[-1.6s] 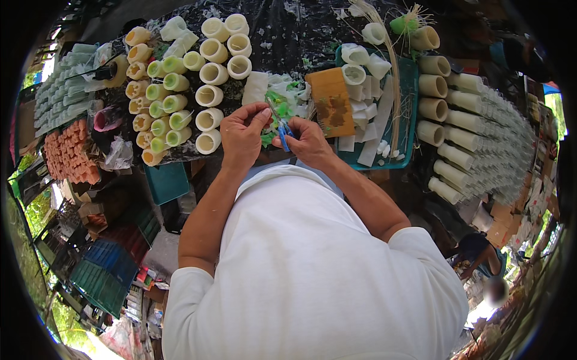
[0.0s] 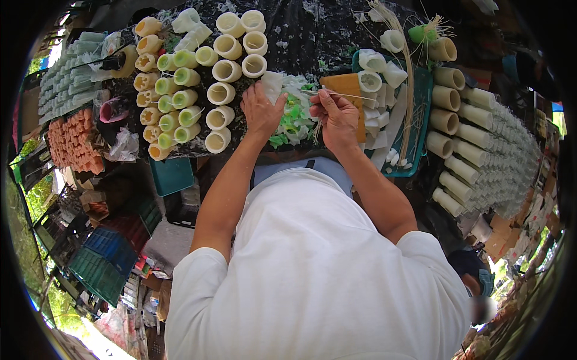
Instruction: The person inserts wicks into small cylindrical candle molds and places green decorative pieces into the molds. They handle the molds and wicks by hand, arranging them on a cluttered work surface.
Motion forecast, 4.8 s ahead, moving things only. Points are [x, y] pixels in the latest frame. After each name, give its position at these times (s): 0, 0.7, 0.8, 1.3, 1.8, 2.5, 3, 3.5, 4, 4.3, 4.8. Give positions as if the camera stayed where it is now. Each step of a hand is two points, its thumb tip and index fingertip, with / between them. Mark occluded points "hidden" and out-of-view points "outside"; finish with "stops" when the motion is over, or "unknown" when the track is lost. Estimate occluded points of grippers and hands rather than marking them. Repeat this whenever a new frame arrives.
white cylindrical candle mold: [270, 86] [288, 136] [287, 133] [285, 135] [283, 138] [283, 146] [280, 151] [279, 150] [280, 147] [282, 146] [272, 128]
thin pale wick: [341, 94] [361, 112] [375, 119] [375, 127] [367, 124] [363, 130] [353, 134] [345, 141] [348, 134] [346, 145] [307, 95]
left hand: [281, 95]/[260, 81] [301, 146]/[286, 109] [300, 146]/[286, 119] [294, 144]/[284, 120] [291, 146]/[281, 124] [288, 155]/[279, 129] [288, 155]/[276, 131] [282, 157]/[276, 132] [286, 156]/[276, 127] [285, 155]/[280, 127] [282, 131]/[269, 110]
right hand: [324, 93]/[319, 94] [336, 123]/[327, 114] [348, 131]/[338, 120] [324, 134]/[325, 132] [318, 134]/[319, 132] [305, 145]/[307, 139] [299, 148]/[300, 146] [297, 149]/[298, 145] [299, 144]/[302, 136] [298, 145]/[300, 138] [312, 121]/[313, 101]

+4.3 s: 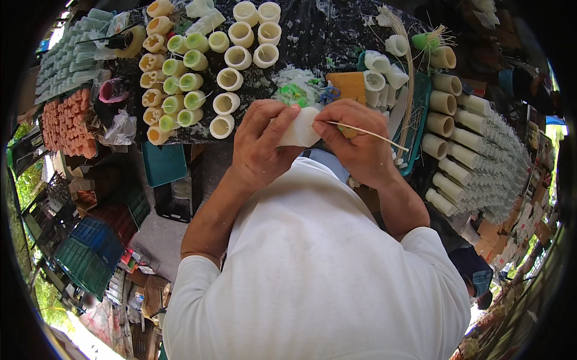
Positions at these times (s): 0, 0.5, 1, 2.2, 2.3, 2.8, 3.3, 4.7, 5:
white cylindrical candle mold: [300, 128] [292, 109] [297, 82] [299, 97] [298, 96] [303, 93] [305, 92] [289, 106] [276, 102]
thin pale wick: [362, 130] [327, 82] [276, 45] [271, 64] [270, 68] [266, 66] [262, 56] hidden hidden
left hand: [298, 139]/[302, 107] [299, 114]/[291, 92] [256, 66]/[280, 61] [273, 79]/[288, 75] [272, 79]/[288, 75] [279, 78]/[295, 76] [289, 80]/[297, 75] [277, 97]/[273, 89] [267, 101]/[270, 99]
right hand: [316, 128]/[319, 120] [331, 105]/[331, 88] [307, 96]/[304, 84] [295, 103]/[292, 86] [296, 102]/[292, 84] [301, 101]/[302, 84] [302, 101]/[306, 83] [324, 121]/[319, 118] [287, 112]/[292, 94]

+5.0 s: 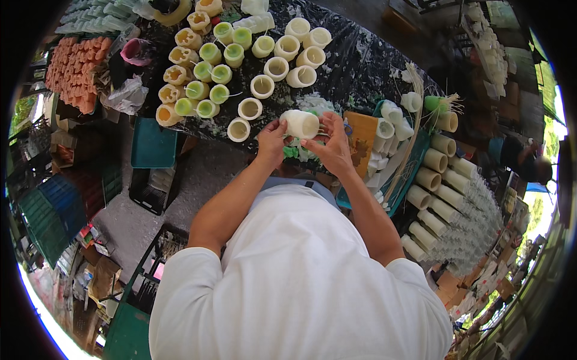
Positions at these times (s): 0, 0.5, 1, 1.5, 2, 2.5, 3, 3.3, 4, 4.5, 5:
white cylindrical candle mold: [300, 124] [287, 97] stops
white cylindrical candle mold: [255, 23] [255, 23] [255, 23] [255, 23] [253, 24] [260, 2] [299, 93] [307, 131] [315, 144] [320, 147] [324, 148]
thin pale wick: hidden hidden hidden hidden hidden [327, 151] [328, 175] [342, 166] [393, 150] [398, 160] [391, 164]
left hand: [285, 120]/[287, 118] [281, 105]/[282, 97] [279, 120]/[276, 112] [303, 138]/[302, 128] [239, 30]/[234, 24] [251, 6]/outside [315, 102]/[303, 65] [323, 146]/[323, 127] [325, 156]/[329, 142] [328, 160]/[335, 145] [335, 164]/[339, 142]
right hand: [307, 136]/[315, 121] [291, 111]/[298, 90] [378, 115]/[381, 112] [343, 136]/[346, 128] [337, 159]/[339, 153] [322, 155]/[325, 159] [325, 175]/[328, 180] [335, 173]/[337, 176] [367, 150]/[366, 145] [349, 156]/[351, 151] [344, 157]/[346, 153]

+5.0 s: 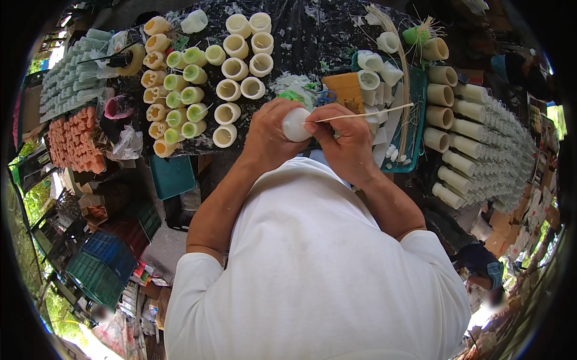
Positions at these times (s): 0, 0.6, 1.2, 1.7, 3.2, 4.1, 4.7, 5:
white cylindrical candle mold: [297, 124] [299, 124] [290, 116] [279, 100] [266, 118] [251, 110] stops
thin pale wick: [362, 114] [344, 117] [258, 71] hidden hidden hidden hidden hidden
left hand: [309, 136]/[303, 113] [307, 136]/[304, 107] [279, 88]/[283, 82] [253, 77]/[279, 75] [250, 121]/[256, 115] [294, 125]/[286, 112] [260, 128]/[247, 112] [259, 126]/[250, 111]
right hand: [308, 126]/[309, 122] [304, 126]/[304, 122] [330, 101]/[331, 88] [293, 109]/[290, 96] [273, 132]/[265, 107] [270, 121]/[269, 102] [264, 117]/[261, 111] [266, 117]/[260, 107]

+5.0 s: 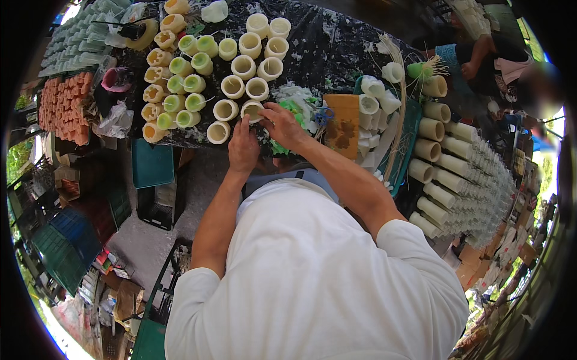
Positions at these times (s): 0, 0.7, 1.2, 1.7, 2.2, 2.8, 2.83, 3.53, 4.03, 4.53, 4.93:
blue-handled scissors: [323, 114] [323, 114] [323, 114] [323, 114] [323, 114] [323, 114] [323, 114] [326, 98] [328, 81] stops
translucent white candle mold: [372, 86] [372, 86] [372, 86] [372, 86] [372, 86] [372, 86] [372, 86] [372, 86] [369, 84] [374, 97] [326, 118]
left hand: [253, 130]/[248, 113] [261, 138]/[257, 123] [278, 151]/[270, 123] [275, 155]/[267, 130] [275, 153]/[269, 133] [272, 155]/[265, 133] [271, 155]/[263, 132] [278, 146]/[268, 115] [282, 147]/[275, 121] [329, 136]/[323, 103] [336, 130]/[329, 111]
right hand: [263, 122]/[259, 111] [299, 139]/[292, 127] [291, 102]/[295, 81] [262, 70]/[264, 41] [251, 105]/[248, 80] [252, 126]/[241, 104] [255, 122]/[247, 101] [322, 102]/[326, 95] [367, 91]/[372, 89] [393, 100]/[384, 92] [349, 116]/[342, 107]

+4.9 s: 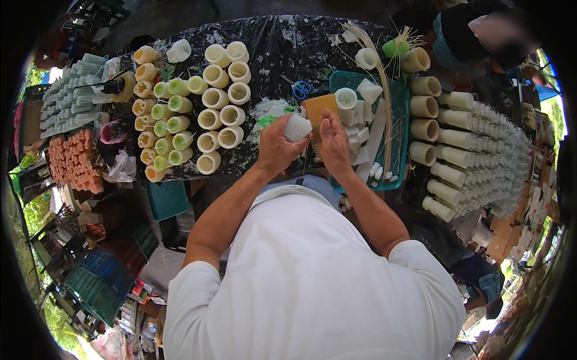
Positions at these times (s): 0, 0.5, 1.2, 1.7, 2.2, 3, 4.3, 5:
translucent white candle mold: [297, 129] [283, 145] [269, 163] [277, 160] [276, 160] [276, 155] [279, 163] [281, 167]
thin pale wick: hidden hidden [308, 146] [317, 134] [311, 134] [325, 126] [346, 161] [341, 161]
left hand: [312, 137]/[301, 120] [299, 154]/[291, 147] [277, 162]/[269, 146] [286, 168]/[287, 158] [288, 161]/[285, 160] [285, 156]/[273, 134] [281, 172]/[281, 143] [284, 170]/[284, 141]
right hand: [323, 120]/[316, 111] [287, 179]/[279, 143] [307, 147]/[309, 149] [322, 128]/[322, 129] [304, 135]/[303, 136] [320, 126]/[316, 131] [292, 165]/[293, 159] [294, 167]/[295, 163]

